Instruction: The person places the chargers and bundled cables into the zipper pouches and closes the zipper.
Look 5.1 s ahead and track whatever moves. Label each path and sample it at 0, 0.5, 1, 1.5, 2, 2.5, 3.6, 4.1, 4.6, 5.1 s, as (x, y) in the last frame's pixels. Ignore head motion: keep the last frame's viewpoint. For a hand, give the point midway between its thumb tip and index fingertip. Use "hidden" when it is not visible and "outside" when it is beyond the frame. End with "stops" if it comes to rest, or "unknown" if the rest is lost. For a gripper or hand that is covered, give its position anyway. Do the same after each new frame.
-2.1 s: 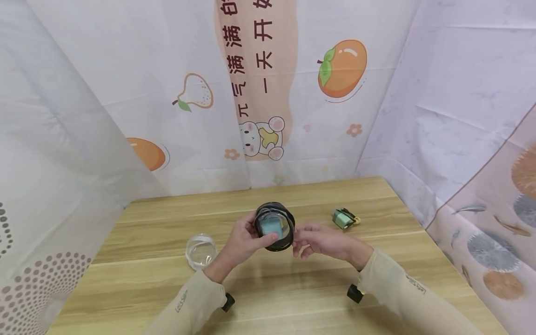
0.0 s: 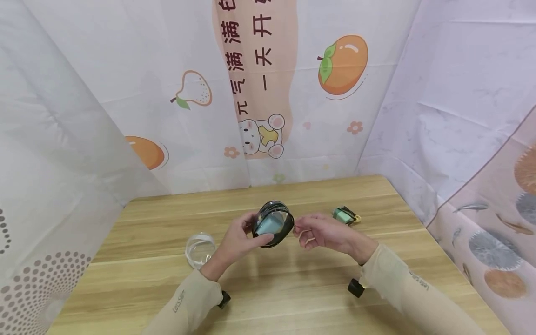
black-rimmed clear zipper pouch with blue charger: (273, 223) (277, 227) (280, 236) (273, 229) (278, 237) (278, 245) (276, 249) (276, 253) (273, 240) (275, 238)
left hand: (269, 228) (274, 228) (277, 238) (266, 229) (271, 238) (275, 248) (275, 246) (275, 249) (269, 237) (269, 238)
right hand: (296, 230) (299, 233) (302, 232) (298, 237) (299, 238) (300, 241) (297, 255) (297, 258) (290, 239) (287, 245)

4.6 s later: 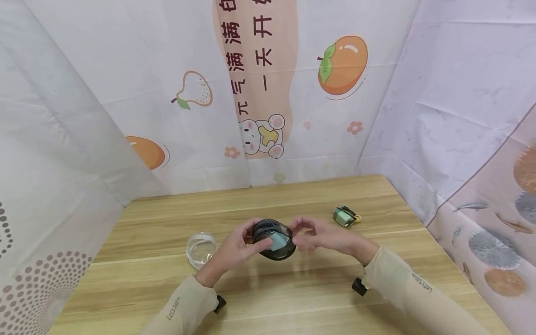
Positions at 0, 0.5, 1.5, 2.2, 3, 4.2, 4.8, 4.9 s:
black-rimmed clear zipper pouch with blue charger: (274, 239) (275, 238) (279, 244) (273, 223) (260, 203) (222, 201) (225, 200) (226, 201)
left hand: (270, 237) (270, 237) (273, 238) (267, 220) (252, 199) (206, 199) (220, 209) (222, 213)
right hand: (291, 239) (287, 244) (290, 246) (285, 218) (285, 211) (329, 215) (341, 222) (342, 222)

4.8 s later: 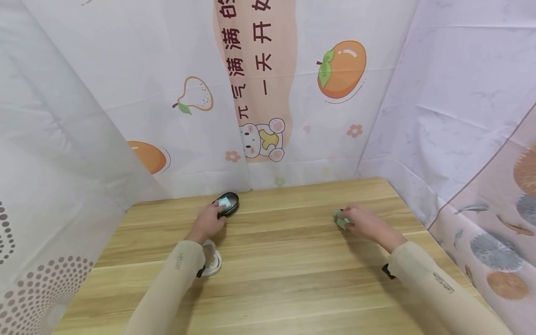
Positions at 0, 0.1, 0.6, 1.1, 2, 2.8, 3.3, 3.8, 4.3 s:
white-rimmed clear zipper pouch: (209, 259) (209, 259) (209, 259) (209, 259) (199, 262) (214, 260) (230, 255) (245, 255) (254, 263)
left hand: (221, 212) (223, 216) (223, 220) (223, 220) (207, 259) (218, 260) (232, 258) (248, 256) (254, 259)
right hand: (342, 225) (343, 225) (341, 224) (343, 223) (326, 226) (322, 230) (321, 231) stops

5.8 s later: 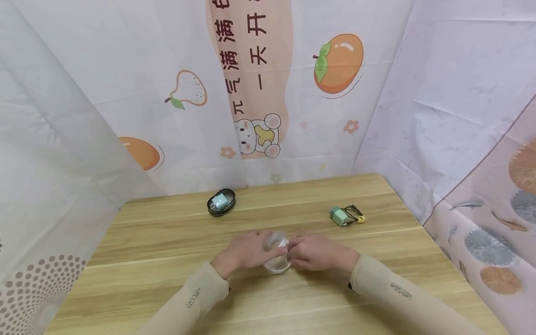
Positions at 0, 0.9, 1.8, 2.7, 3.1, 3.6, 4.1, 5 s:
left hand: (278, 242) (270, 242) (267, 249) (270, 254) (271, 251) (268, 246) (267, 247) (266, 251)
right hand: (287, 264) (294, 258) (293, 256) (293, 256) (291, 257) (287, 245) (323, 217) (350, 221)

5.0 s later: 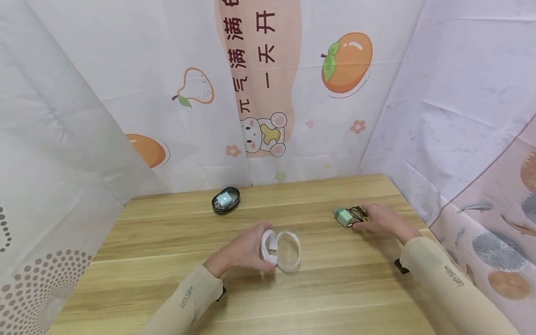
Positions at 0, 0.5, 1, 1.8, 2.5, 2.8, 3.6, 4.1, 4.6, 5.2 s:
bundled black cable with yellow ends: (358, 214) (359, 213) (358, 215) (356, 210) (355, 202) (347, 202) (320, 220) (301, 231) (289, 240) (288, 246)
left hand: (272, 250) (271, 246) (271, 248) (272, 246) (275, 244) (273, 245) (275, 245) (277, 243) stops
right hand: (355, 221) (357, 223) (357, 222) (358, 217) (356, 209) (347, 209) (320, 224) (300, 232) (286, 240) (285, 242)

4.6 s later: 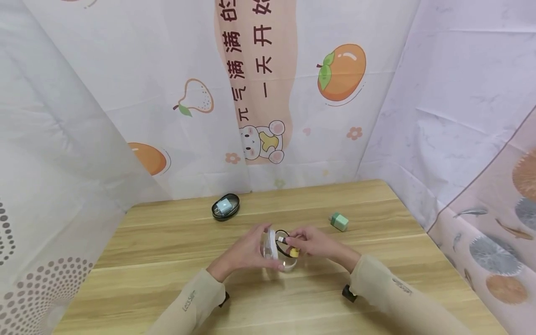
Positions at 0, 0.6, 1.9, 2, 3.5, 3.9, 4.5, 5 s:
right hand: (284, 245) (283, 247) (281, 258) (282, 260) (286, 256) (287, 254) (322, 215) (337, 218)

